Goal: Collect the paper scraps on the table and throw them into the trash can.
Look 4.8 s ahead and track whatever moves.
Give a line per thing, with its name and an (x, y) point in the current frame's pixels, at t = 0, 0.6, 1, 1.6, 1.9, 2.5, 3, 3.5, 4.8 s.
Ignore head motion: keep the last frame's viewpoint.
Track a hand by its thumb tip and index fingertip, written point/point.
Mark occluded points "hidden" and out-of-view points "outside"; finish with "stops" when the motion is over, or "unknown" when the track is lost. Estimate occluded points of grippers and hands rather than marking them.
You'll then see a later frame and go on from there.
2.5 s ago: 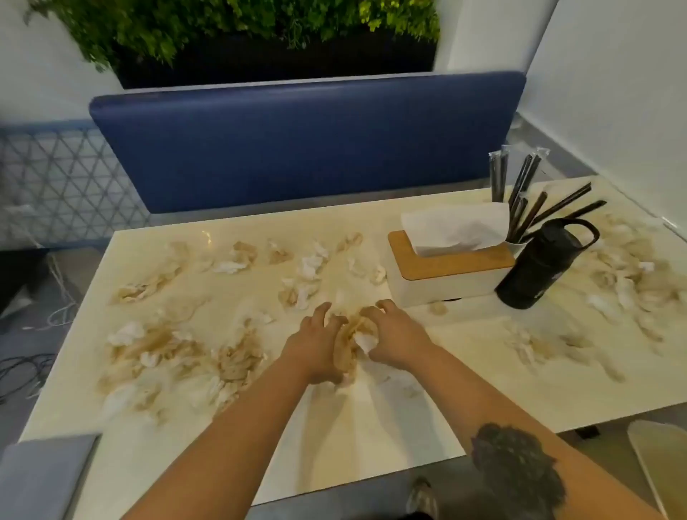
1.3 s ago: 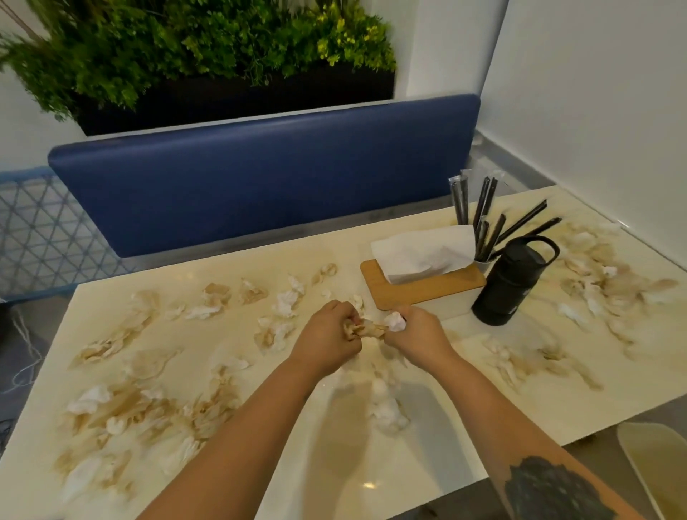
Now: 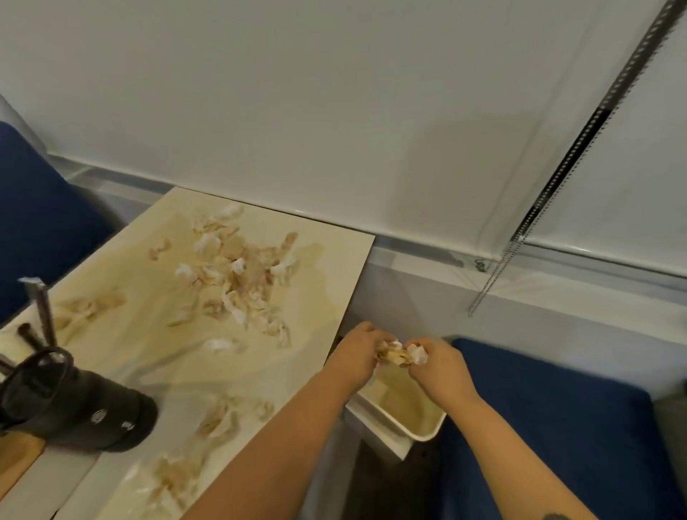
crumpled stained paper wad: (400, 353) (373, 380) (373, 380) hidden hidden hidden hidden hidden hidden
soggy stained paper scraps: (204, 443) (204, 443) (204, 443) (204, 443) (202, 442) (215, 444) (269, 392) (384, 357) hidden
left hand: (377, 362)/(391, 338) (366, 352)/(381, 329) (346, 350)/(355, 332) (182, 430)/(191, 399) (195, 514)/(175, 434) (176, 491)/(189, 481) (229, 413)/(235, 412) (362, 350)/(374, 348) (280, 315)/(289, 300)
right hand: (409, 361)/(402, 364) (411, 379)/(415, 351) (377, 355)/(376, 335) (243, 408)/(248, 373) (205, 443)/(214, 389) (235, 430)/(220, 434) (285, 385)/(275, 379) (398, 358)/(390, 350) (311, 309)/(307, 288)

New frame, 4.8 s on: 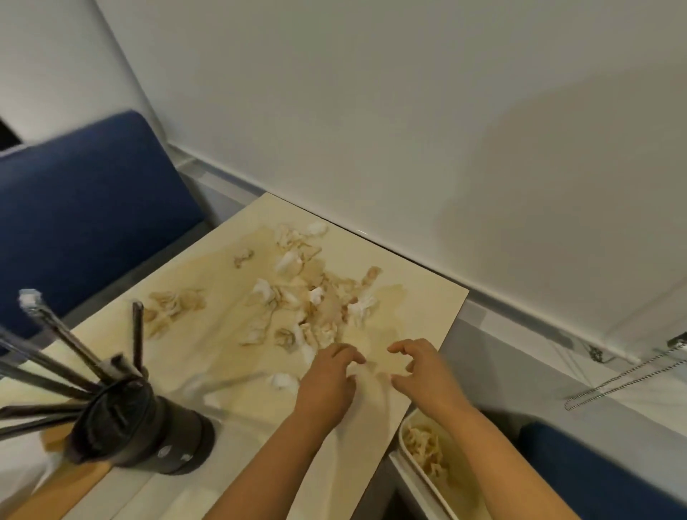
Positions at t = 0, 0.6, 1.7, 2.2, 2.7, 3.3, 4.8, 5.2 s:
small white paper scrap: (283, 382) (297, 374) (330, 346) (444, 389) (472, 443) hidden hidden hidden
twisted stained paper scrap: hidden (336, 368) (371, 339) (474, 387) (494, 464) hidden hidden hidden
bunch of brown and white paper scraps: (354, 305) (354, 305) (354, 305) (354, 305) (354, 305) (354, 305) (336, 303) (326, 304)
left hand: (352, 370)/(364, 355) (295, 384)/(304, 363) (326, 345)/(332, 338) (441, 393)/(448, 379) (466, 422)/(485, 426) (450, 391)/(461, 382) (304, 319)/(319, 313) (298, 321)/(313, 315)
right hand: (387, 373)/(386, 345) (349, 372)/(321, 357) (373, 341)/(363, 334) (475, 390)/(470, 381) (514, 469)/(488, 439) (480, 408)/(472, 387) (361, 313)/(339, 277) (352, 298)/(331, 289)

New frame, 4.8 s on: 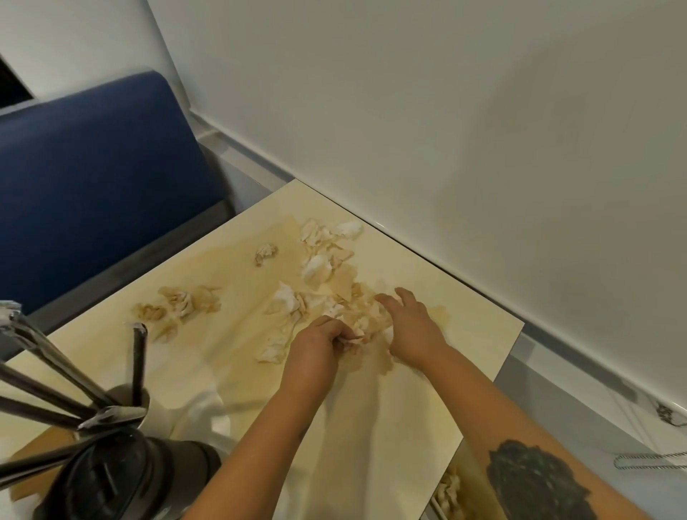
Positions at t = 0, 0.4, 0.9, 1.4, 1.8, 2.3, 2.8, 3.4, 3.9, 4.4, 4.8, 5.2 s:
bunch of brown and white paper scraps: (370, 325) (358, 324) (378, 313) (426, 307) (517, 356) (577, 483) outside (497, 515) hidden hidden hidden hidden
small bunch of brown paper scraps: (318, 362) (318, 362) (318, 362) (318, 362) (318, 362) (318, 362) (318, 362) (318, 362) (318, 362) (318, 362) (315, 356) (345, 352)
left hand: (334, 344)/(353, 339) (328, 347)/(347, 343) (342, 318)/(355, 313) (409, 300)/(423, 297) (502, 344)/(518, 329) (563, 480)/(571, 458) (506, 502)/(516, 484) (505, 468)/(516, 443) (375, 367)/(391, 348) (292, 364)/(309, 349) (291, 373)/(306, 357) (318, 368)/(333, 351)
right hand: (398, 340)/(376, 294) (388, 319)/(364, 304) (411, 306)/(388, 293) (421, 315)/(414, 279) (504, 377)/(518, 364) (564, 497)/(578, 490) outside/(529, 501) (526, 492)/(524, 466) (447, 394)/(449, 378) (361, 374)/(355, 338) (339, 357)/(321, 341) (360, 353)/(352, 345)

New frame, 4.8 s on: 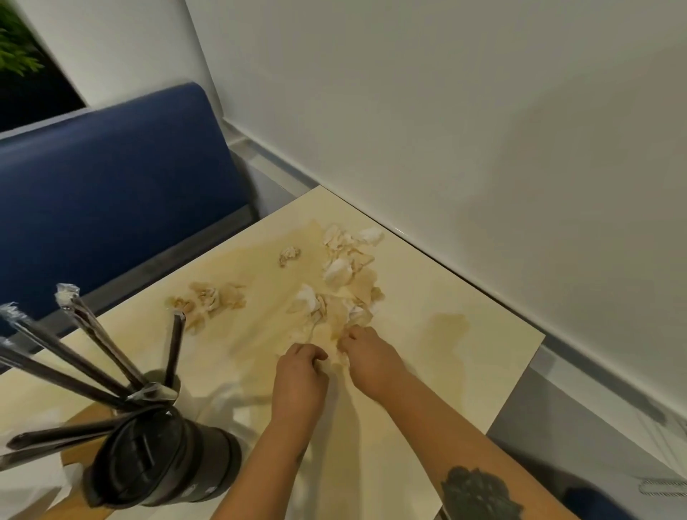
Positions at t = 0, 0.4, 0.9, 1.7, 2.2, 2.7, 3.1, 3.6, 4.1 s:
small bunch of brown paper scraps: (334, 355) (364, 353) (510, 409) outside outside hidden hidden hidden hidden
white and brown paper scrap: (355, 313) (355, 313) (355, 313) (355, 313) (355, 313) (355, 313) (355, 313) (354, 311) (367, 321)
left hand: (310, 370)/(325, 356) (337, 367)/(351, 351) (491, 412)/(507, 399) (516, 506)/(528, 500) (517, 505)/(530, 489) (526, 448)/(538, 427) (409, 359)/(423, 340) (349, 321)/(358, 308) (344, 324)/(358, 323)
right hand: (357, 357)/(340, 341) (378, 355)/(370, 346) (503, 411)/(511, 405) outside outside/(537, 512) (541, 463)/(548, 439) (491, 394)/(492, 371) (453, 374)/(453, 354) (431, 357)/(429, 341)

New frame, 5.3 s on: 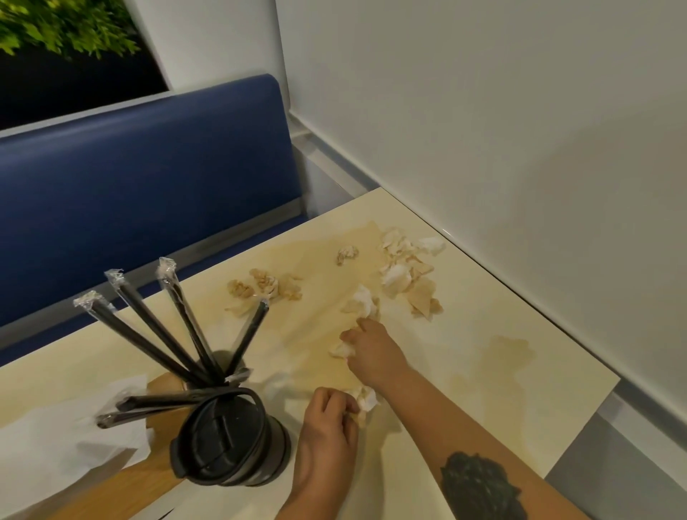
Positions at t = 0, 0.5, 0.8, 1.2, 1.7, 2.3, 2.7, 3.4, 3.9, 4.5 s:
white and brown paper scrap: (364, 402) (366, 396) (384, 394) (428, 402) (560, 467) outside outside outside outside hidden
thin whitish paper scrap: (342, 348) (369, 343) (401, 339) (468, 360) (614, 470) outside outside outside hidden hidden
left hand: (344, 417)/(360, 412) (345, 409)/(361, 408) (363, 404)/(381, 405) (406, 412)/(424, 411) (519, 459)/(541, 468) outside outside outside outside (534, 484)/(553, 470)
right hand: (352, 353)/(341, 329) (382, 341)/(365, 339) (421, 341)/(405, 336) (485, 361)/(468, 353) (635, 462)/(623, 456) outside outside outside outside (585, 507)/(576, 480)

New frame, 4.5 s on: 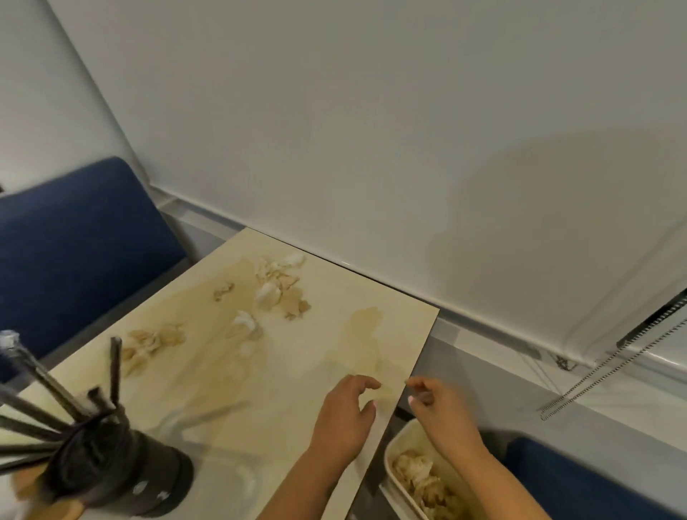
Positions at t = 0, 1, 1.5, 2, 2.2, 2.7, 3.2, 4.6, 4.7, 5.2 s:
crumpled white paper scrap: (245, 323) (245, 323) (245, 323) (251, 320) (249, 321) (260, 320) (303, 348) (434, 448) (441, 455) (426, 469)
soggy brown paper scrap: (294, 303) (294, 303) (294, 303) (286, 307) (290, 309) (311, 301) (357, 333) hidden hidden hidden
left hand: (374, 397)/(383, 381) (262, 365)/(261, 344) (252, 326)/(252, 306) (245, 322)/(252, 312) (243, 324)/(252, 318) (254, 321)/(266, 315) (295, 351)/(310, 344) (435, 439)/(448, 432) (440, 445)/(456, 438) (426, 437)/(442, 423)
right hand: (409, 397)/(401, 382) (301, 354)/(296, 335) (297, 310)/(287, 291) (295, 306)/(284, 304) (298, 307)/(287, 307) (316, 304)/(308, 302) (364, 341)/(353, 332) (475, 467)/(473, 449) (481, 469)/(479, 449) (481, 463)/(480, 442)

